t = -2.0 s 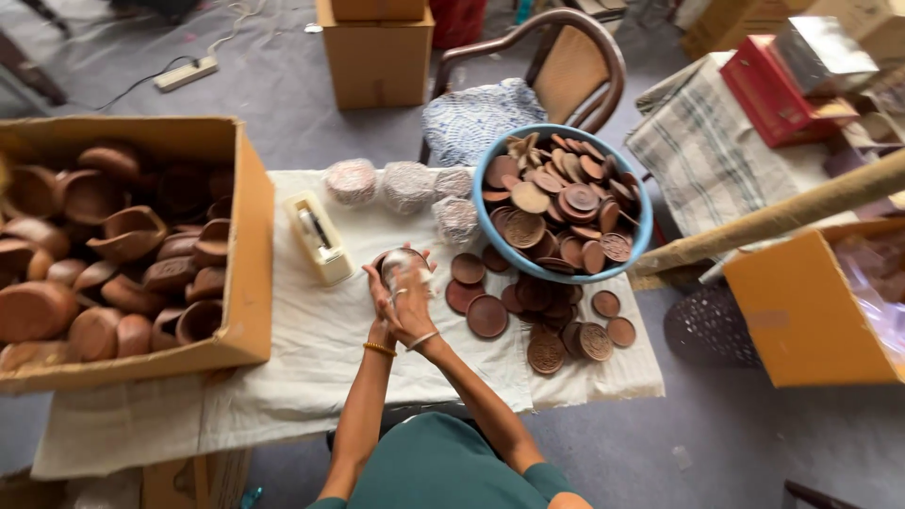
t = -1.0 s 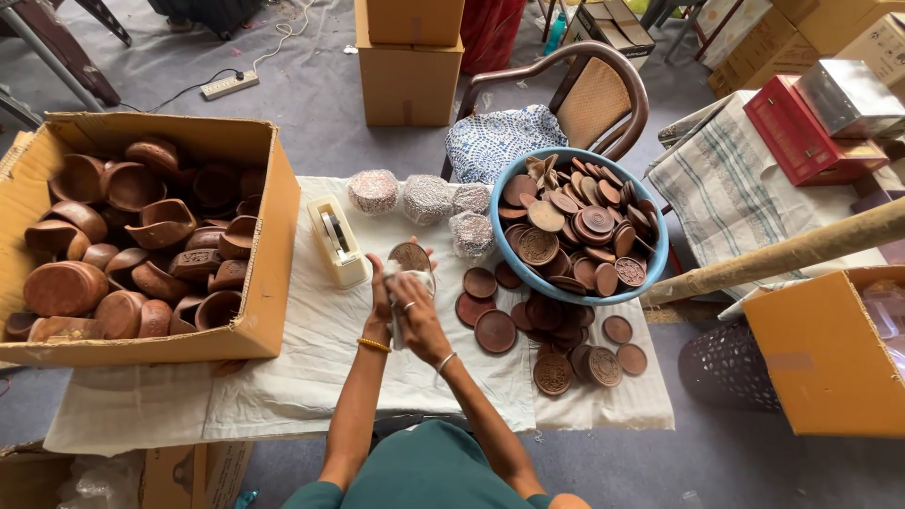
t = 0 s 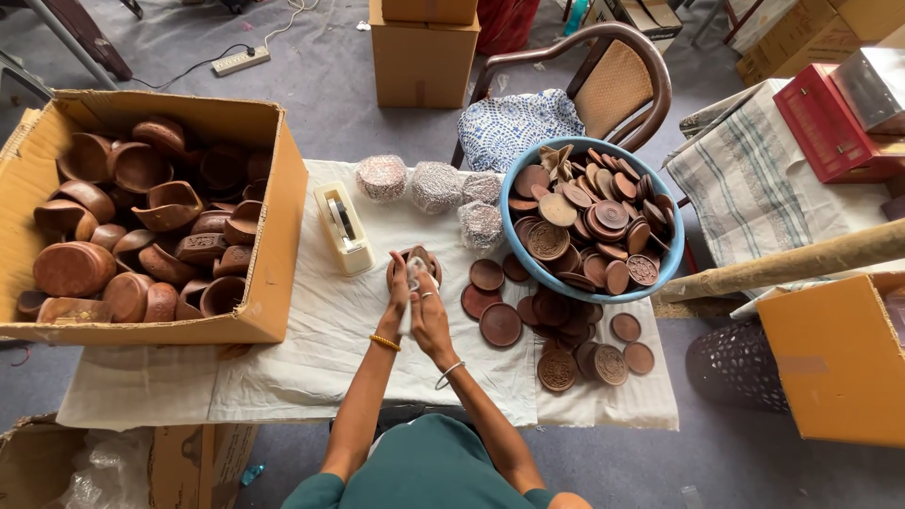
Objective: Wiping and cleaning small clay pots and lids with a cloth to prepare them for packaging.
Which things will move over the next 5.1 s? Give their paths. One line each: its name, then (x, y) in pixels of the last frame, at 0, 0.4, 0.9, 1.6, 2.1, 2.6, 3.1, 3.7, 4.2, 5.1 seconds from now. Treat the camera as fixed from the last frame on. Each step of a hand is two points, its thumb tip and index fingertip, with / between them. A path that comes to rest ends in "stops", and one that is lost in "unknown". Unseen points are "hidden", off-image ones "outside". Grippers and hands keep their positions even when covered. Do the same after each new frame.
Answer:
right hand: (419, 289)/(423, 262) (429, 282)/(434, 257) (431, 284)/(441, 256) (399, 298)/(397, 269) (403, 297)/(404, 274) (396, 301)/(402, 273) (399, 312)/(400, 272) (406, 297)/(400, 268) (413, 291)/(412, 265) (400, 296)/(399, 267)

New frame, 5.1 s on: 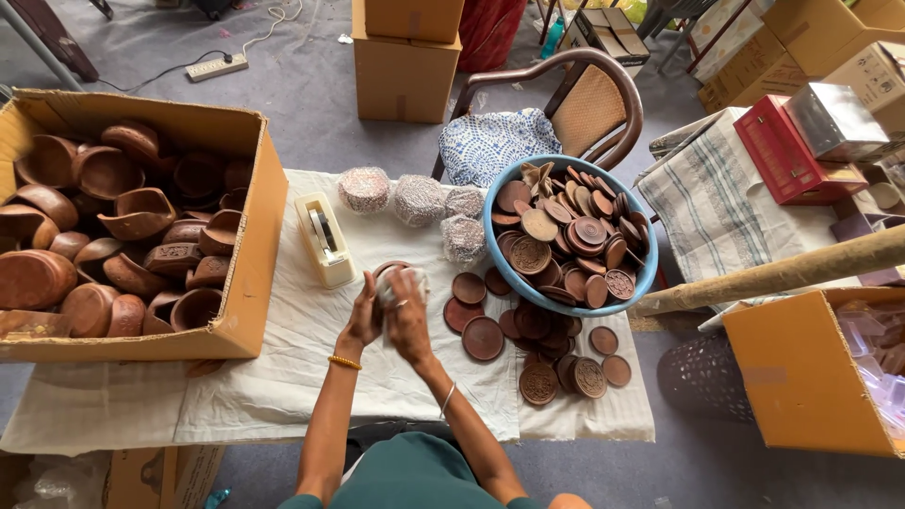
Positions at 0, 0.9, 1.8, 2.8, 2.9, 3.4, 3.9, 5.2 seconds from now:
white wiping cloth: (396, 284) (413, 305) (410, 283) (407, 276) (410, 283) (399, 283) (408, 283) (438, 325)
left hand: (360, 270)/(400, 267) (405, 281)/(404, 267) (390, 266)/(402, 261) (385, 267)/(404, 261) (379, 262)/(398, 255) (371, 265)/(399, 258) (387, 273)/(402, 263) (420, 293)/(386, 260)
right hand: (384, 306)/(384, 276) (425, 296)/(427, 275) (393, 294)/(395, 268) (402, 294)/(401, 269) (410, 288)/(415, 264) (396, 302)/(401, 270) (402, 298)/(414, 271) (449, 304)/(451, 300)

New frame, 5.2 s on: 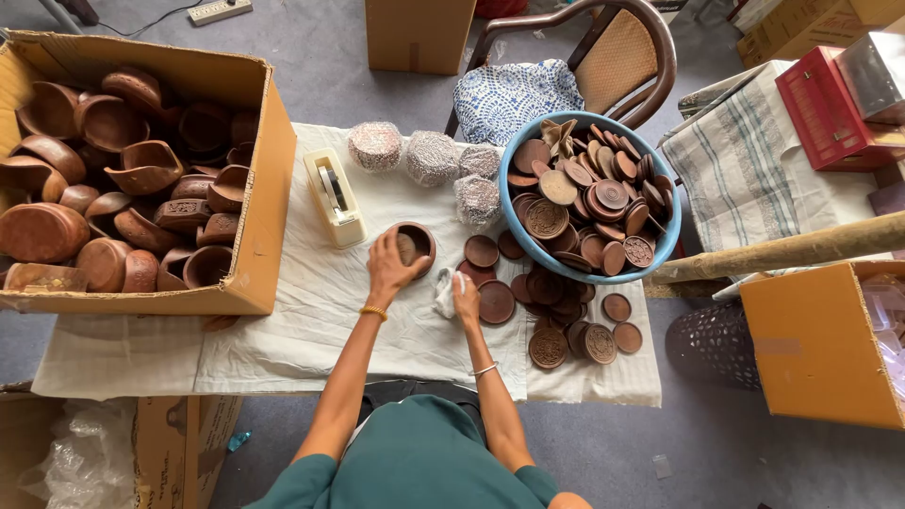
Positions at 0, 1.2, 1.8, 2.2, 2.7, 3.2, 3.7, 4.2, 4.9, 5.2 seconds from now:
white wiping cloth: (445, 291) (445, 294) (449, 302) (502, 297) (553, 310) (638, 245) (623, 189) (623, 186) (625, 190) (633, 232)
carved round clay lid: hidden hidden hidden hidden hidden hidden hidden hidden (612, 150) (604, 185)
left hand: (428, 259)/(394, 224) (440, 284)/(417, 245) (434, 288)/(421, 250) (431, 295)/(424, 253) (432, 294)/(421, 256) (425, 286)/(422, 258) (424, 284)/(426, 259) (427, 286)/(428, 261) (427, 283)/(428, 260) (435, 273)/(427, 249)
right hand: (457, 271)/(459, 267) (457, 276)/(456, 275) (454, 279)/(458, 276) (520, 271)/(511, 269) (572, 300)/(567, 292) (650, 215)/(657, 218) (587, 158)/(610, 160) (585, 162)/(598, 160) (630, 160)/(636, 156) (642, 185)/(634, 188)

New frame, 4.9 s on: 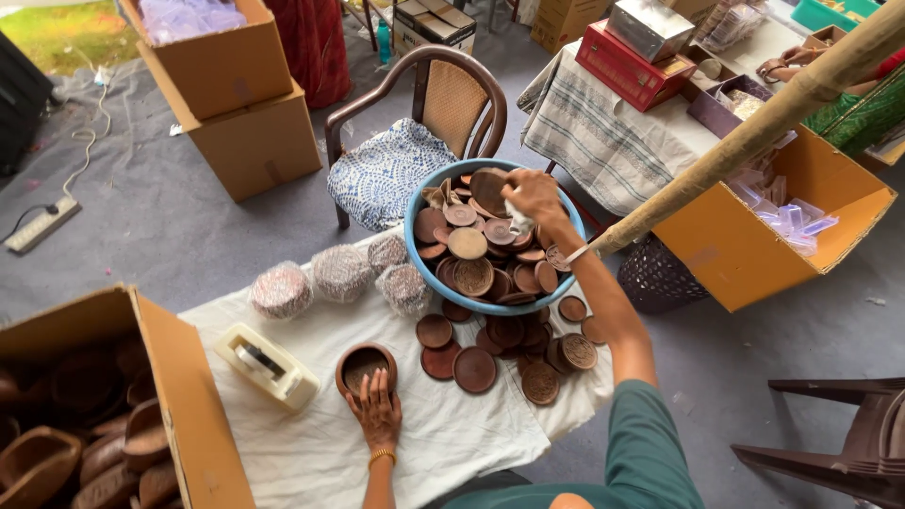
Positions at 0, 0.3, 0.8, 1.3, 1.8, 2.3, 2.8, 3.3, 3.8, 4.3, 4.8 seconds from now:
small round clay pot: (366, 370) (366, 370) (366, 370) (363, 388) (358, 381) (354, 384) (362, 384) (357, 386) (368, 373) stops
white wiping cloth: (519, 218) (545, 256) (468, 378) (442, 401) (437, 408) (419, 397) (392, 392) (386, 401) (487, 343) (547, 296) (532, 265)
carved round clay lid: (489, 191) (502, 233) (431, 366) (414, 385) (411, 387) (397, 370) (367, 374) (358, 381) (477, 297) (526, 278) (515, 266)
round clay lid with pale centre: hidden (497, 234) (412, 370) (364, 372) (349, 373) (350, 372) (355, 374) (355, 375) (473, 300) (519, 280) hidden
left hand: (395, 391)/(384, 369) (397, 378)/(377, 361) (404, 374)/(418, 367) (363, 379)/(342, 373) (348, 381)/(316, 388) (352, 383)/(316, 372) (345, 387)/(320, 369) (349, 386)/(325, 375) (380, 413)/(347, 400) stops
right hand: (508, 192)/(512, 186) (529, 216)/(524, 219) (449, 341)/(447, 351) (434, 371)/(432, 378) (431, 376)/(430, 384) (419, 363)/(417, 370) (380, 366)/(388, 353) (373, 375)/(382, 365) (488, 308)/(498, 297) (532, 269)/(531, 251) (511, 240)/(516, 223)

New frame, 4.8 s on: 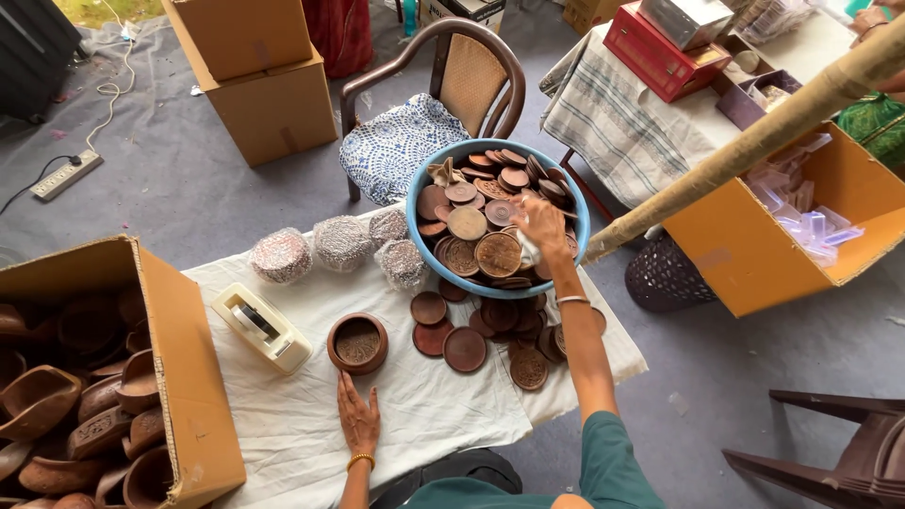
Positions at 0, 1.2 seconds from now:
white wiping cloth: (527, 246) (509, 186)
right hand: (508, 220)/(514, 202) (473, 180)/(477, 167)

